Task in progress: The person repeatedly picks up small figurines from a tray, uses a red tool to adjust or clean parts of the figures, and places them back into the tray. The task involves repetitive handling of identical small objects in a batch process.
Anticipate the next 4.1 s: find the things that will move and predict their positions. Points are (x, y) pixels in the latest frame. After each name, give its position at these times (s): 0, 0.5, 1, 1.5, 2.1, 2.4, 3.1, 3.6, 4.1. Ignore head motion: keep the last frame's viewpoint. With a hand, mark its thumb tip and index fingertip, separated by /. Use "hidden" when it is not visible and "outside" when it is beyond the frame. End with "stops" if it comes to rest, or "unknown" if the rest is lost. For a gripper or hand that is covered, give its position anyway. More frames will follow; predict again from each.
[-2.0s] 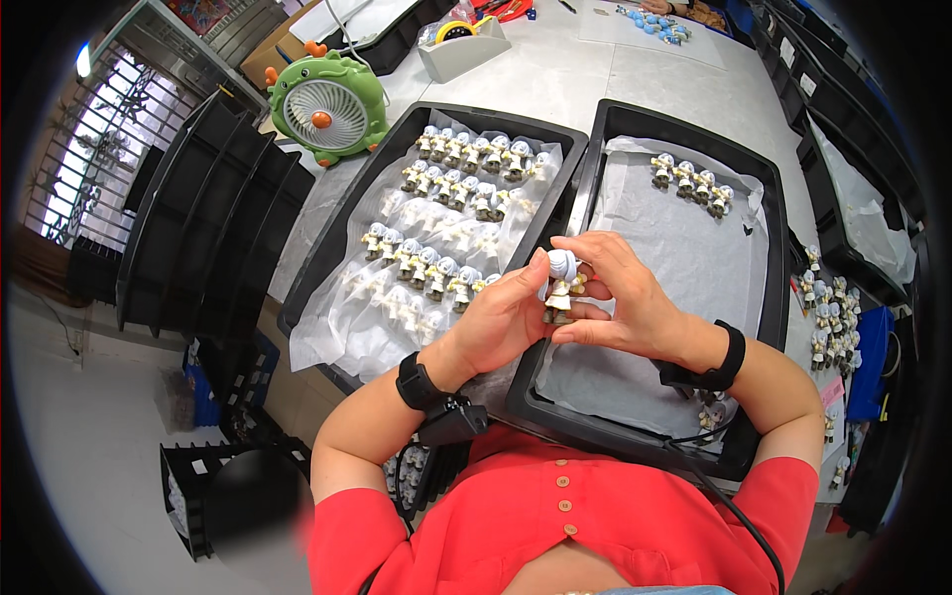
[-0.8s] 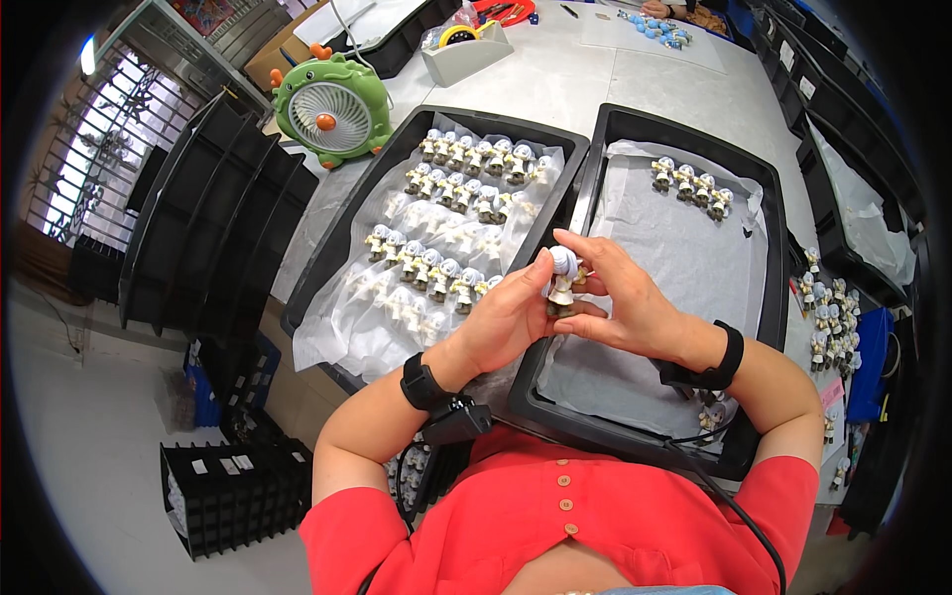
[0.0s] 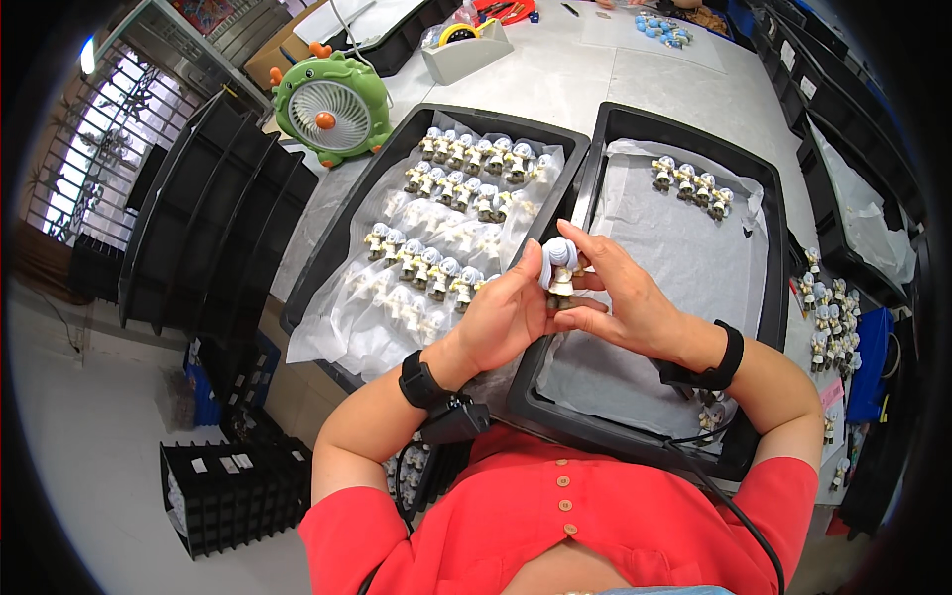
small white figurine with pale blue hair: (561, 272) (562, 270) (509, 265) (388, 340) (401, 341) (399, 358) stops
small white figurine with pale blue hair: (711, 397) (711, 397) (711, 397) (711, 397) (711, 397) (711, 397) (711, 397) (719, 385) (656, 334)
left hand: (529, 237)/(590, 249) (533, 239)/(583, 247) (530, 265)/(522, 249) (402, 357)/(386, 327) (402, 353)/(392, 328) (400, 365)/(390, 343) (552, 338)/(565, 307) (607, 345)/(616, 324) (603, 324)/(610, 280)
right hand: (563, 325)/(563, 224) (567, 317)/(560, 228) (579, 303)/(566, 238) (571, 309)/(553, 262) (578, 315)/(563, 284) (570, 312)/(558, 286) (706, 370)/(697, 336) (737, 405)/(721, 367) (676, 353)/(683, 325)

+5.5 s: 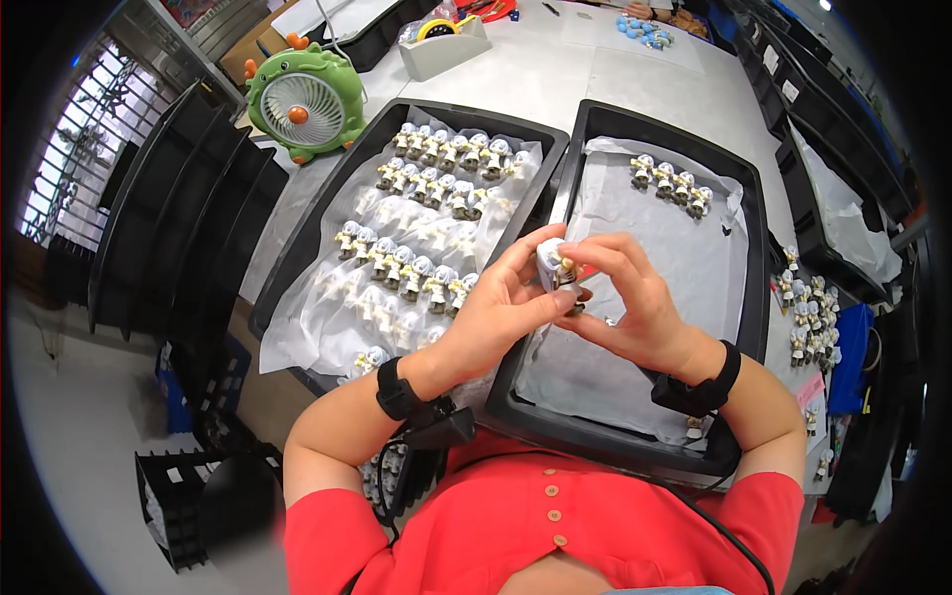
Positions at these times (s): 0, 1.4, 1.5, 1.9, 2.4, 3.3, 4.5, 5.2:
small white figurine with pale blue hair: (561, 274) (563, 285) (563, 284) (564, 282) (562, 270) (561, 251) (557, 262) (507, 267)
left hand: (564, 299)/(561, 227) (549, 261)/(583, 243) (541, 249)/(584, 243) (535, 243)/(580, 243) (531, 241)/(561, 227) (528, 237)/(550, 216) (541, 248)/(556, 225) (535, 255)/(539, 232)
right hand: (567, 316)/(566, 251) (560, 331)/(559, 243) (560, 331)/(562, 241) (560, 332)/(562, 239) (564, 321)/(570, 231) (581, 286)/(572, 218) (578, 289)/(561, 232) (571, 298)/(562, 237)

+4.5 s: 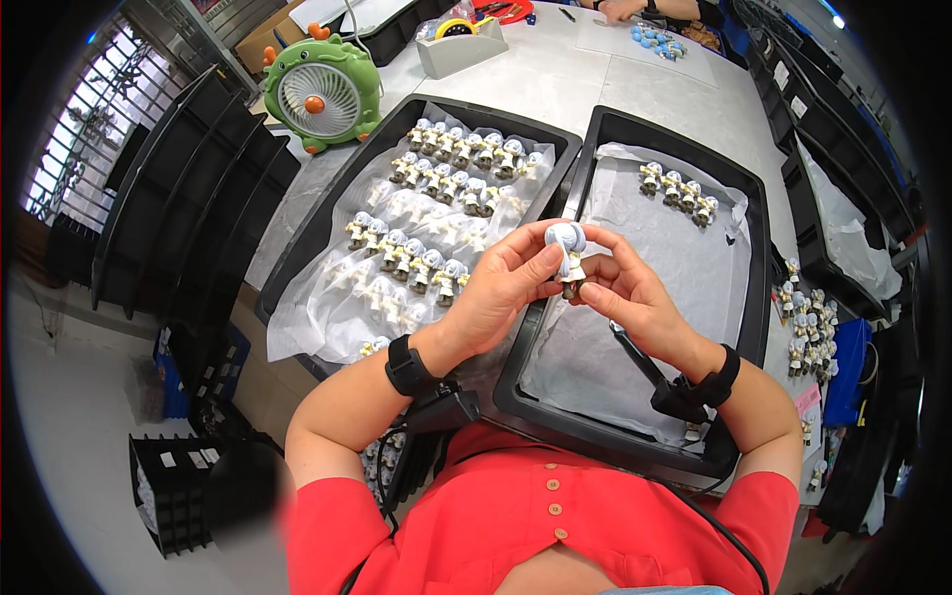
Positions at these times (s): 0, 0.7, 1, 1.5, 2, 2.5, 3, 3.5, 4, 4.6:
small white figurine with pale blue hair: (568, 259) (520, 262) (362, 316) (361, 333) (359, 342) stops
small white figurine with pale blue hair: (693, 434) (693, 434) (693, 434) (693, 434) (693, 434) (696, 420) (674, 356) (569, 309) (573, 302) (568, 293)
left hand: (553, 245)/(567, 225) (547, 252)/(550, 231) (379, 325)/(367, 292) (352, 340)/(357, 316) (445, 278)/(454, 238) (576, 375)/(596, 341) (586, 351)/(602, 312) (568, 244)/(596, 224) (562, 266)/(583, 257) (541, 263)/(589, 254)
right hand: (587, 287)/(572, 231) (579, 296)/(572, 236) (590, 287)/(584, 221) (604, 268)/(594, 224) (590, 304)/(579, 287) (682, 424)/(695, 402) (672, 386)/(672, 352) (579, 316)/(589, 213) (560, 341)/(573, 243) (558, 341)/(576, 239)

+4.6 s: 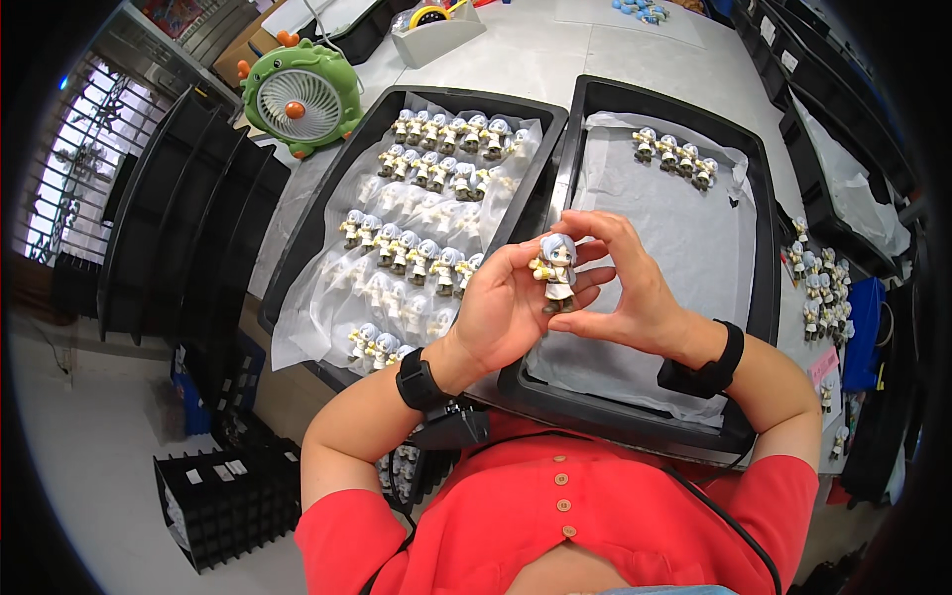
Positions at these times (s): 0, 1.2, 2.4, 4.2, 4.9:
left hand: (534, 242)/(585, 228) (532, 225)/(586, 230) (562, 249)/(589, 236) (591, 284)/(587, 239) (590, 282)/(586, 241)
right hand: (560, 321)/(567, 214) (572, 302)/(567, 217) (574, 301)/(568, 222) unknown

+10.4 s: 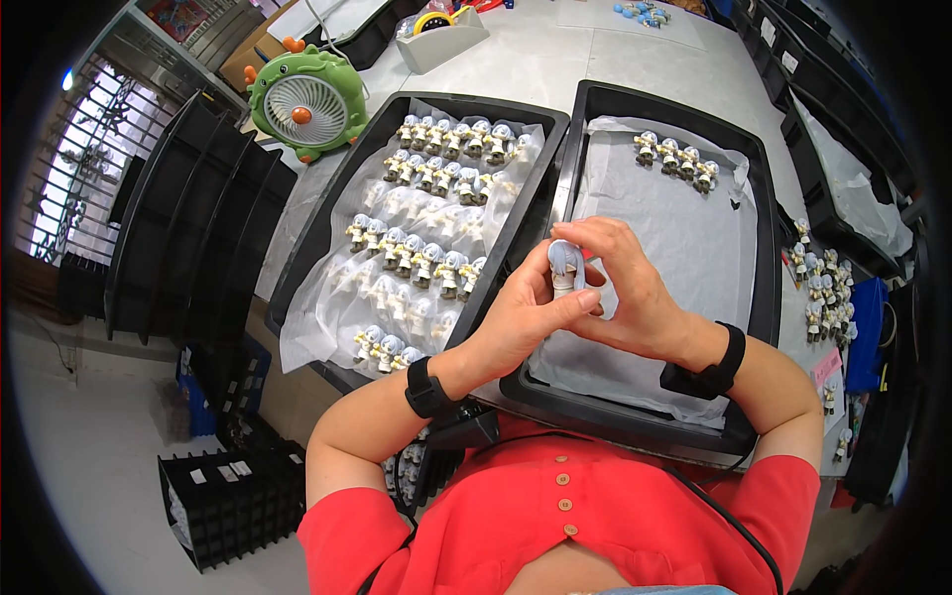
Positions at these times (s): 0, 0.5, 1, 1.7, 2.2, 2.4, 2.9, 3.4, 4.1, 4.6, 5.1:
small white figurine with pale blue hair: (567, 272) (565, 270) (568, 265) (569, 254) (570, 254) (569, 254) (569, 266) (571, 265) (538, 232) (348, 309) (358, 323)
left hand: (592, 292)/(590, 248) (590, 296)/(586, 241) (568, 275)/(567, 220) (546, 248)/(556, 213) (546, 243)/(556, 223) (545, 243)/(565, 226) (559, 253)/(593, 243) (554, 247)/(590, 242) (544, 245)/(533, 209) (362, 316)/(341, 296) (358, 331)/(357, 308)
right hand: (570, 306)/(560, 230) (570, 302)/(561, 225) (574, 295)/(570, 219) (574, 293)/(576, 211) (577, 295)/(579, 211) (576, 296)/(581, 212) (574, 301)/(567, 223) (574, 303)/(569, 219) (584, 294)/(585, 203) (591, 278)/(594, 194) (591, 277)/(585, 210)

